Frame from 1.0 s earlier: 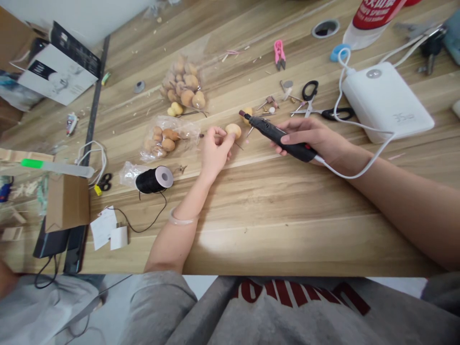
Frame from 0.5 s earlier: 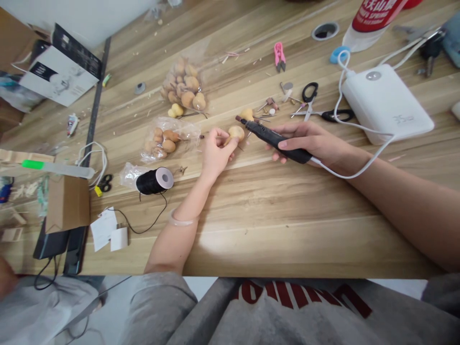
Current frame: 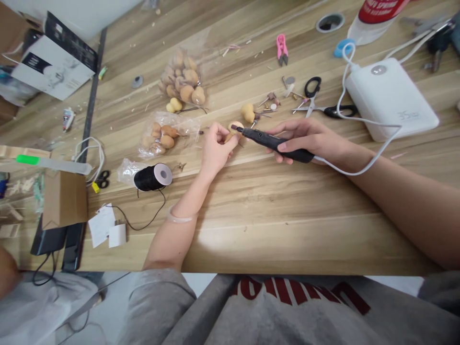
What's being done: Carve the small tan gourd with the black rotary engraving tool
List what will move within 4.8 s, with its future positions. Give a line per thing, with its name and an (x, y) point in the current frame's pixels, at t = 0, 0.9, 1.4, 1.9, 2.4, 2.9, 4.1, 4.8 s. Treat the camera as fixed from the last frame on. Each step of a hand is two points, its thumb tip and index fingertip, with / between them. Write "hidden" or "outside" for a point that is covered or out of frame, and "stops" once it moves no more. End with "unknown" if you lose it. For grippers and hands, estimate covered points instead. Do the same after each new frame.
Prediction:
small tan gourd: (234, 130) (235, 129) (235, 130) (235, 131) (236, 132) (224, 121) (224, 125) (230, 128)
black rotary engraving tool: (273, 143) (274, 141) (273, 140) (273, 141) (277, 135) (277, 135) (277, 134) (274, 139)
left hand: (240, 135)/(226, 138) (239, 137)/(227, 139) (243, 137)/(227, 139) (243, 137)/(229, 138) (231, 125)/(225, 133) (229, 127)/(211, 107) (240, 136)/(220, 120) (240, 136)/(234, 124)
right hand: (277, 151)/(266, 138) (278, 150)/(269, 137) (277, 149)/(268, 138) (277, 151)/(268, 140) (281, 141)/(271, 128) (282, 140)/(271, 127) (282, 140)/(273, 130) (277, 149)/(270, 139)

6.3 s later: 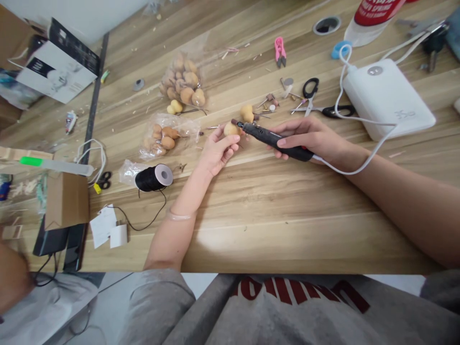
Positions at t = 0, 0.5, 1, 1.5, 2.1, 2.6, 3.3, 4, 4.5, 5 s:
left hand: (240, 138)/(235, 126) (242, 138)/(236, 126) (244, 135)/(236, 124) (242, 134)/(236, 125) (239, 131)/(235, 127) (232, 128)/(236, 125) (228, 123)/(235, 125) stops

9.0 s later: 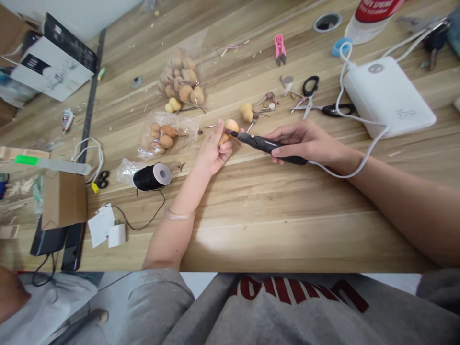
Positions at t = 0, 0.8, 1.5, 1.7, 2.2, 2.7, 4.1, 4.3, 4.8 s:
black rotary engraving tool: (267, 146) (267, 143) (273, 132) (273, 132) (273, 132) (273, 131) (270, 137) stops
left hand: (223, 118)/(233, 124) (221, 119)/(232, 119) (241, 131)/(233, 115) (240, 129)/(234, 120) (240, 128)/(237, 120) (237, 132)/(229, 132) (237, 127)/(226, 126) (235, 125)/(226, 124) (232, 125)/(226, 124)
right hand: (272, 155)/(262, 143) (272, 153)/(263, 142) (275, 140)/(269, 130) (275, 142)/(269, 130) (274, 140)/(269, 128) (274, 140)/(270, 126) (271, 146)/(265, 134) (272, 147)/(264, 131) (271, 147)/(260, 130)

